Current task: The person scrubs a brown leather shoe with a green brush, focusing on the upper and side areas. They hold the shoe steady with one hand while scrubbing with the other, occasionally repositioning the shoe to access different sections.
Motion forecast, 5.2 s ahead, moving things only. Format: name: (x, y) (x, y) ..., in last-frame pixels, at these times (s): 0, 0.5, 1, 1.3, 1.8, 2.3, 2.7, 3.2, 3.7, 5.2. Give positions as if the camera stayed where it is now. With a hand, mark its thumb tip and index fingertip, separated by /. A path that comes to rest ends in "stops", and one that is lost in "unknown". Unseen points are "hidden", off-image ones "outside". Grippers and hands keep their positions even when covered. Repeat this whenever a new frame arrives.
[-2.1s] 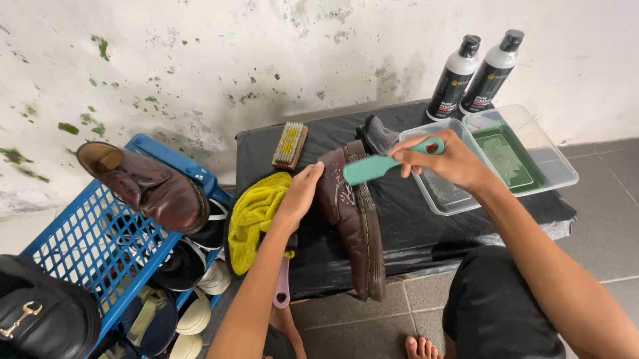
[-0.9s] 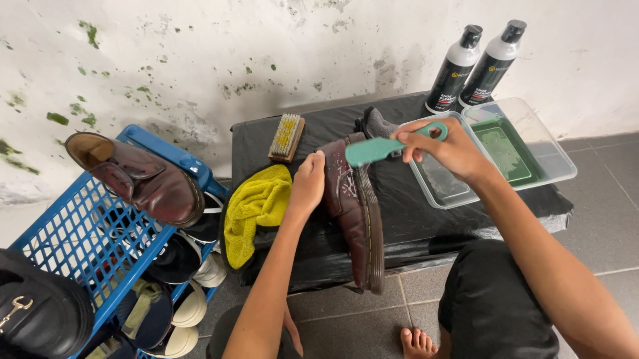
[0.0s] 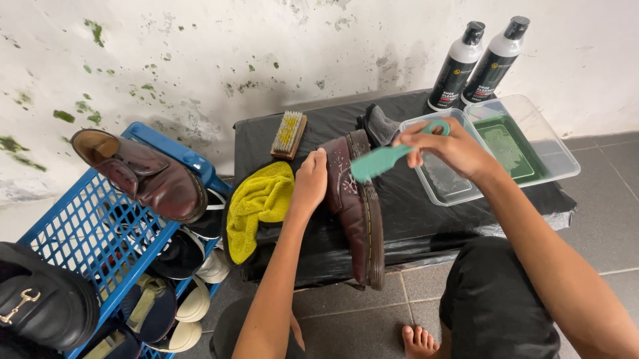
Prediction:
green scrub brush: (397, 152) (395, 151) (396, 138) (399, 145) (396, 141) (395, 160) (395, 141) (398, 133) (395, 157) (392, 152)
brown leather shoe: (356, 206) (356, 207) (355, 207) (356, 207) (356, 208) (356, 209) (356, 210) (355, 209) (347, 197) (355, 207)
left hand: (325, 147)/(320, 151) (324, 148)/(320, 153) (323, 149)/(320, 152) (323, 151)/(321, 154) (323, 151)/(321, 153) (321, 152)/(320, 154) (313, 148)/(315, 154) (322, 162)/(320, 154) (318, 170)/(318, 156) (319, 168)/(328, 169)
right hand: (406, 139)/(396, 141) (400, 142)/(392, 139) (403, 134)/(396, 127) (407, 136)/(398, 135) (401, 133)/(390, 134) (401, 147)/(392, 153) (400, 132)/(389, 135) (403, 128)/(393, 128) (400, 153)/(393, 149) (401, 155)/(390, 145)

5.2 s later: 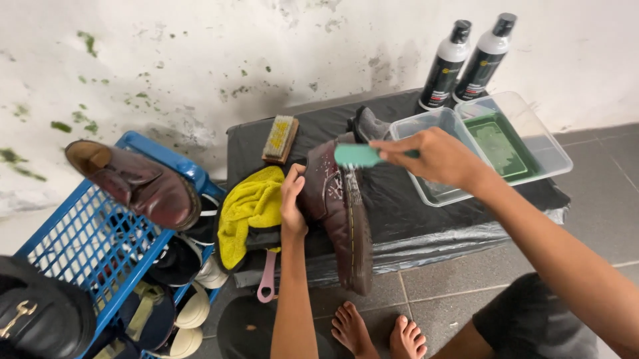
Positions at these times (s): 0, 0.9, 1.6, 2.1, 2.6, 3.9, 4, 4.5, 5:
green scrub brush: (376, 155) (347, 177) (346, 172) (345, 180) (347, 158) (359, 152) (357, 163) (358, 145) (357, 157)
left hand: (304, 173)/(314, 173) (301, 175)/(309, 186) (291, 174)/(306, 165) (286, 171)/(299, 162) (293, 171)/(303, 162) (298, 179)/(313, 179) (298, 178)/(313, 177) (300, 180)/(310, 165) (303, 179)/(313, 167)
right hand: (385, 158)/(374, 147) (358, 176)/(345, 167) (355, 177)/(348, 170) (355, 186)/(344, 177) (356, 168)/(348, 153) (366, 159)/(361, 149) (368, 169)/(361, 156) (367, 151)/(358, 143) (364, 167)/(355, 152)

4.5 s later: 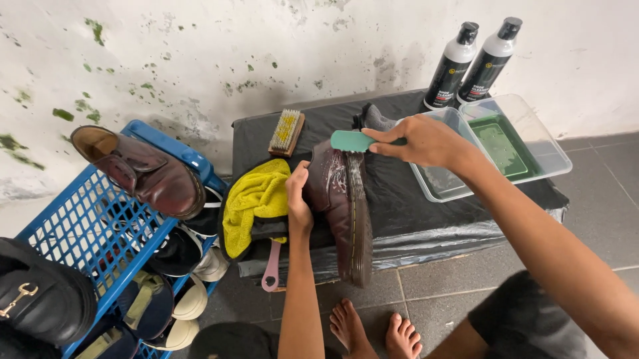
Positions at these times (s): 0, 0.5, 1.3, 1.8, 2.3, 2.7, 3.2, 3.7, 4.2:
green scrub brush: (369, 142) (368, 153) (366, 155) (372, 149) (369, 158) (375, 157) (373, 154) (361, 149) (366, 152)
left hand: (311, 173)/(321, 159) (314, 172)/(325, 161) (316, 170)/(317, 153) (318, 165)/(326, 180) (294, 166)/(324, 168) (297, 164)/(325, 169) (297, 165)/(320, 165) (301, 165)/(325, 168) (295, 163)/(315, 163)
right hand: (378, 147)/(369, 140) (375, 163)/(366, 149) (372, 166)/(365, 156) (375, 155)/(369, 146) (375, 164)/(366, 153) (381, 162)/(373, 153) (380, 159)/(373, 150) (366, 154)/(358, 144) (372, 156)/(365, 148)

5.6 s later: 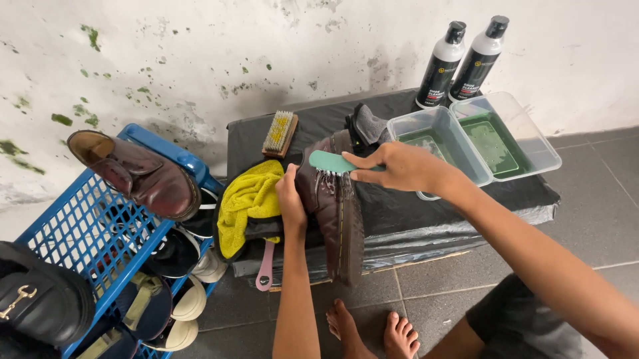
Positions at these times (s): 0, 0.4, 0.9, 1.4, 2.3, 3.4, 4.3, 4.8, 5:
green scrub brush: (347, 166) (345, 157) (350, 158) (369, 164) (362, 147) (370, 165) (379, 165) (372, 142) (373, 152)
left hand: (290, 168)/(311, 170) (292, 167)/(309, 169) (290, 169)/(312, 170) (287, 168)/(312, 174) (281, 163)/(306, 184) (288, 166)/(312, 178) (298, 169)/(312, 163) stops
right hand: (356, 173)/(351, 163) (351, 164)/(347, 157) (357, 164)/(353, 155) (377, 177)/(373, 163) (375, 159)/(368, 151) (387, 184)/(374, 169) (392, 186)/(385, 177) (379, 153)/(382, 143) (378, 161)/(382, 159)

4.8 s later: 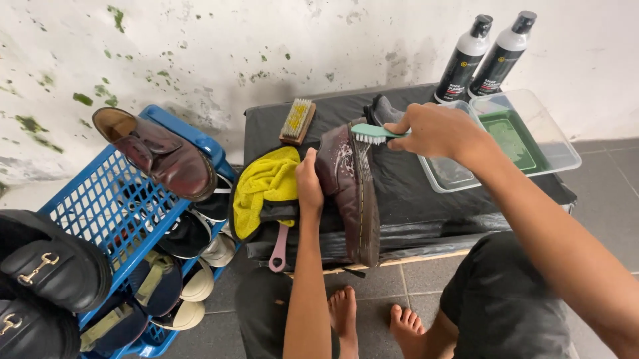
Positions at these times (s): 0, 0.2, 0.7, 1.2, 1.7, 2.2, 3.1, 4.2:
green scrub brush: (386, 134) (387, 142) (388, 143) (386, 121) (397, 118) (397, 121) (395, 119) (398, 128)
right hand: (393, 144)/(396, 135) (393, 150)/(396, 150) (394, 150)/(392, 142) (404, 139)/(391, 123) (403, 117)/(403, 120) (413, 103)/(395, 114) (396, 118)/(393, 115) (402, 118)/(389, 123)

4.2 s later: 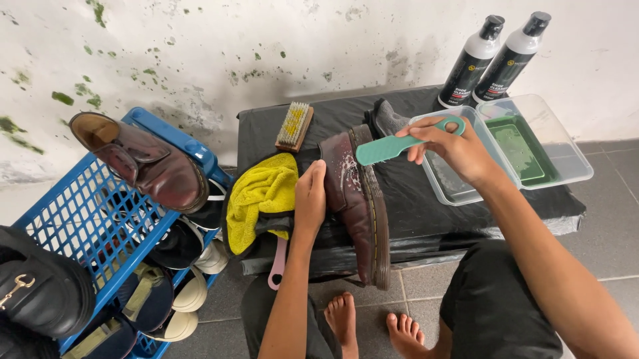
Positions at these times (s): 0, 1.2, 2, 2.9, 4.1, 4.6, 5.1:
green scrub brush: (408, 141) (402, 144) (411, 141) (400, 148) (378, 141) (382, 133) (375, 152)
right hand: (414, 130)/(399, 134) (407, 134)/(395, 138) (418, 127)/(406, 133) (401, 139)/(391, 147) (383, 136)/(376, 136) (388, 129)/(378, 131) (380, 145)/(372, 149)

